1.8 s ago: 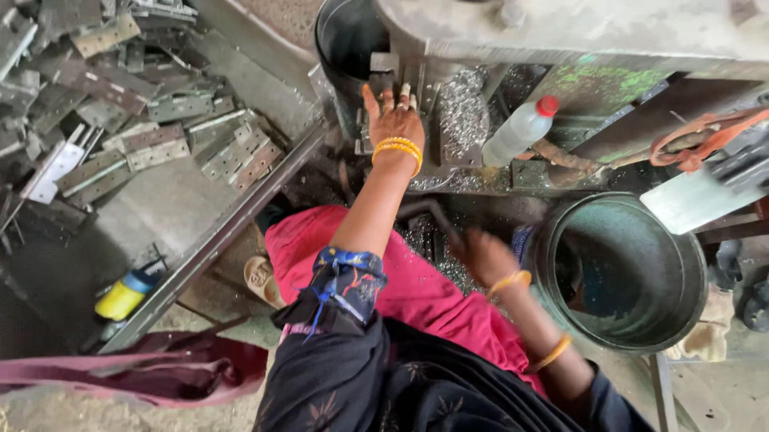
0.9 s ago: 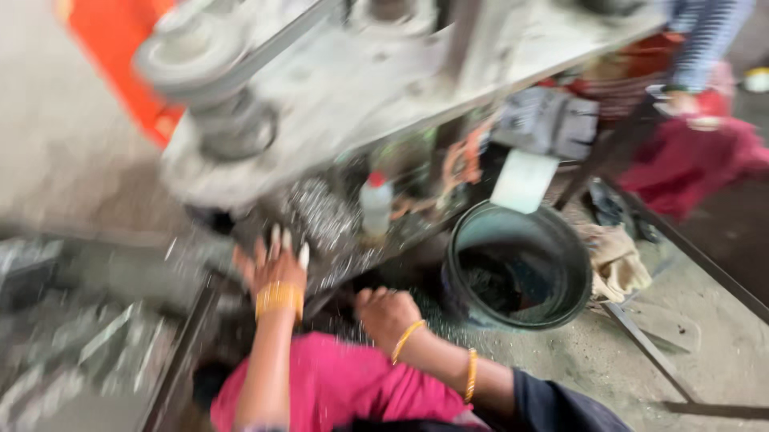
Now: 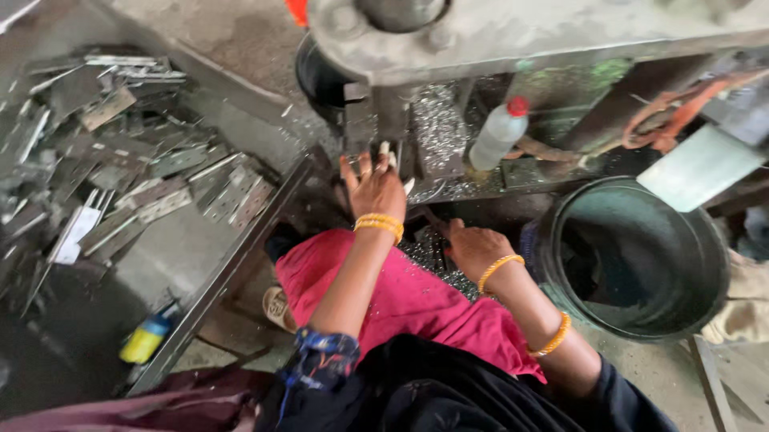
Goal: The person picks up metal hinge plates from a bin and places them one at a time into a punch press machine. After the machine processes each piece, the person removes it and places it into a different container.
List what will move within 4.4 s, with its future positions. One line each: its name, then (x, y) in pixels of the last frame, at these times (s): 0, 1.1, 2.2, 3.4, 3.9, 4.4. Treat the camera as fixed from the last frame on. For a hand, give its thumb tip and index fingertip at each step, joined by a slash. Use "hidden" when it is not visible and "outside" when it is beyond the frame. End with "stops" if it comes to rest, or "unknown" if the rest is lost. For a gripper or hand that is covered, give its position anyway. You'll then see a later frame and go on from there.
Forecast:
bent metal press lever: (433, 221) (440, 235) (441, 238) (443, 238) (440, 243) (454, 232)
steel hinge plates: (387, 154) (390, 166) (388, 152) (383, 135) (378, 128) hidden
left hand: (392, 173)/(388, 153) (400, 194)/(398, 183) (403, 176)/(394, 169) (393, 158)/(390, 152) (395, 157)/(388, 147) (172, 283)/(164, 285)
right hand: (451, 249)/(459, 238) (456, 261)/(473, 245) (449, 263)/(461, 258) (453, 260)/(473, 258) (450, 270)/(467, 268) (465, 248)/(478, 225)

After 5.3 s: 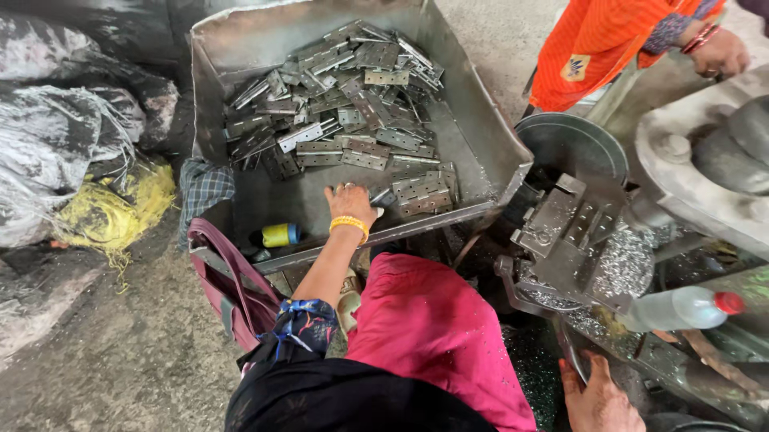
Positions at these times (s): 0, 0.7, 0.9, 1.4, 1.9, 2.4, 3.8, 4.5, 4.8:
steel hinge plates: (380, 198) (387, 198) (393, 199) (532, 229) (559, 242) (567, 238) (575, 228) (585, 212) (590, 207)
left hand: (378, 212)/(364, 197) (374, 203)/(369, 175) (373, 206)/(374, 187) (508, 226)/(516, 212) (561, 270)/(549, 264) (564, 274)/(563, 244) (562, 257)/(565, 241) (577, 243)/(574, 233) (577, 232)/(582, 213)
right hand: (565, 367)/(593, 353) (556, 358)/(582, 349) (558, 359)/(581, 353) (559, 358)/(589, 347) (554, 362)/(581, 359) (566, 362)/(589, 367) (570, 373)/(590, 382) (549, 375)/(568, 385) (542, 374)/(561, 382)

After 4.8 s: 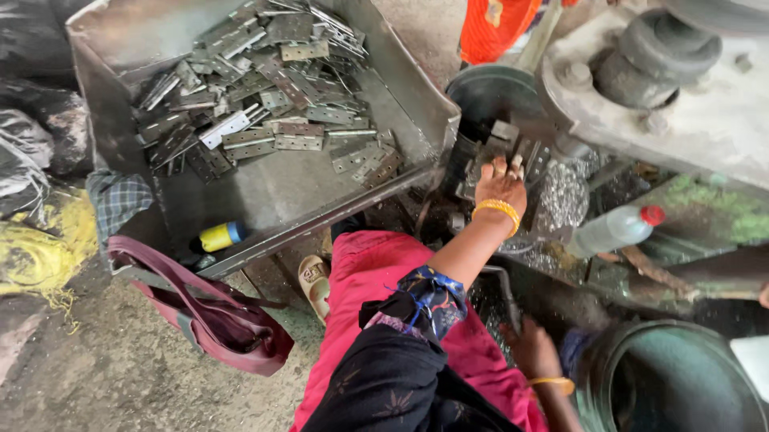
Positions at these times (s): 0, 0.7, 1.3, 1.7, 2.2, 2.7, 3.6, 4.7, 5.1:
bent metal press lever: (507, 294) (547, 274) (540, 278) (518, 285) (502, 300) (508, 291) stops
steel hinge plates: (518, 160) (510, 229) (504, 205) (514, 198) (506, 192) (498, 197) (502, 188) hidden hidden
left hand: (510, 186)/(513, 166) (508, 232)/(520, 220) (502, 237)/(498, 226) (513, 219)/(511, 194) (513, 221)/(505, 199) (500, 224)/(495, 209) (497, 211)/(496, 196) (418, 225)/(425, 205) (302, 181)/(295, 158)
right hand: (500, 322)/(518, 325) (513, 295)/(531, 290) (509, 302)/(531, 296) (516, 304)/(538, 290) (504, 330)/(520, 331) (502, 326)/(519, 331) (497, 328)/(511, 332) (497, 310)/(522, 285) (498, 309)/(521, 288)

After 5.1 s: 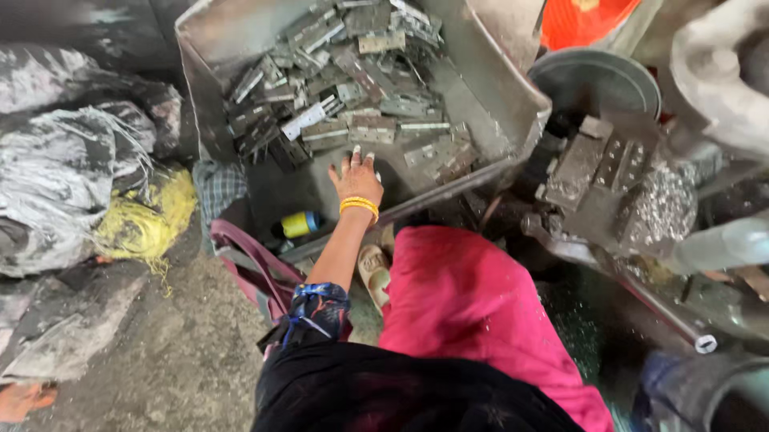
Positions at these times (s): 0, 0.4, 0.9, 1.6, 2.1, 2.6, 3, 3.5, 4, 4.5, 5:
bent metal press lever: (643, 300) (643, 300) (643, 300) (613, 290) (682, 308) (659, 285) (660, 292) (649, 310) (636, 310) (619, 322) (605, 329)
brownish steel hinge plates: (371, 127) (357, 147) (359, 158) (347, 180) (518, 184) (608, 243) (593, 226) (596, 215) (600, 203) (602, 200) (599, 206)
dark steel hinge plates: (324, 136) (324, 136) (378, 165) (392, 190) stops
left hand: (378, 177)/(375, 155) (384, 173)/(373, 146) (360, 160)/(360, 151) (337, 194)/(333, 172) (493, 173)/(499, 163) (585, 253)/(584, 231) (576, 258)/(575, 236) (591, 245)/(580, 224) (586, 223)/(590, 207) (584, 224)/(592, 204) (581, 230)/(596, 212)
right hand: (571, 329)/(600, 311) (581, 317)/(607, 300) (595, 311)/(617, 291) (607, 334)/(628, 317) (610, 333)/(630, 311) (607, 325)/(627, 312) (608, 325)/(628, 311) (603, 335)/(624, 321) (590, 349)/(616, 353) (582, 353)/(598, 361) (573, 358)/(589, 363)

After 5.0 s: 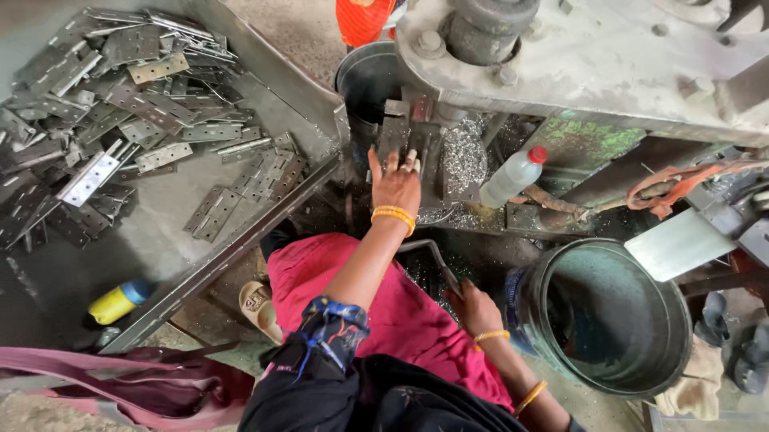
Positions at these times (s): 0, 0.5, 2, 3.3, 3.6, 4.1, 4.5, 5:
bent metal press lever: (441, 264) (441, 256) (449, 242) (442, 264) (441, 258) (447, 261) (452, 246) (456, 251)
dark steel hinge plates: (211, 212) (211, 212) (211, 212) (211, 212) (211, 212) (211, 212) (193, 209) (192, 203)
left hand: (409, 179)/(416, 159) (408, 167)/(408, 157) (412, 188)/(408, 165) (409, 175)/(412, 154) (417, 164)/(412, 149) (288, 193)/(290, 183) (220, 206)/(180, 203) (222, 201)/(197, 187)
right hand: (448, 288)/(461, 285) (452, 283)/(468, 282) (455, 270)/(473, 257) (445, 293)/(460, 296) (446, 289)/(463, 290) (463, 259)/(479, 243) (474, 247)/(487, 234) (474, 251)/(485, 241)

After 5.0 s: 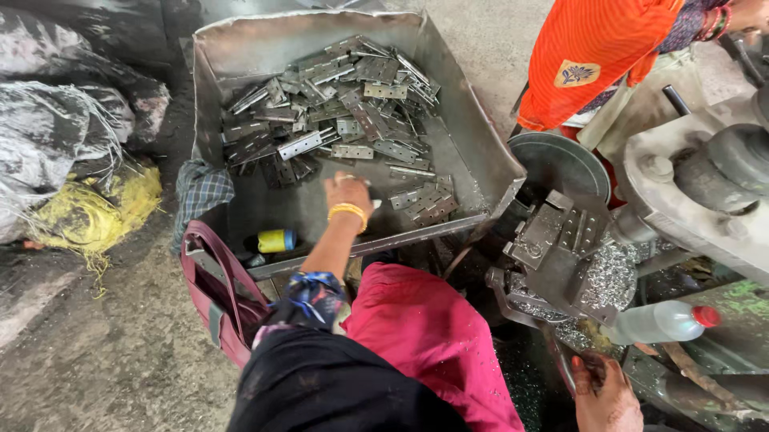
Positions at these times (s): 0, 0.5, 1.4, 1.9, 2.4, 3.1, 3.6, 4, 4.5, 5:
bent metal press lever: (555, 350) (546, 340) (556, 341) (534, 359) (538, 361) (537, 354) (540, 354) (546, 346) (550, 341) (551, 351)
dark steel hinge plates: (358, 192) (337, 199) (566, 277) (565, 256) (569, 248) (572, 233) (589, 223) (549, 283) (569, 255) (569, 248)
left hand: (375, 200)/(364, 182) (344, 207)/(348, 192) (560, 299)/(569, 271) (551, 277)/(558, 251) (552, 263)/(558, 248) (553, 256)/(563, 244) (574, 242)/(580, 227) (536, 324)/(543, 286) (564, 264)/(560, 249) (557, 271)/(558, 251)
right hand: (576, 360)/(591, 358) (563, 361)/(574, 350) (556, 362)/(577, 357) (533, 390)/(548, 395) (531, 390)/(543, 402) (532, 386)/(547, 400) (534, 381)/(548, 392) (554, 381)/(566, 376) (553, 376)/(568, 369) (551, 388)/(566, 386)

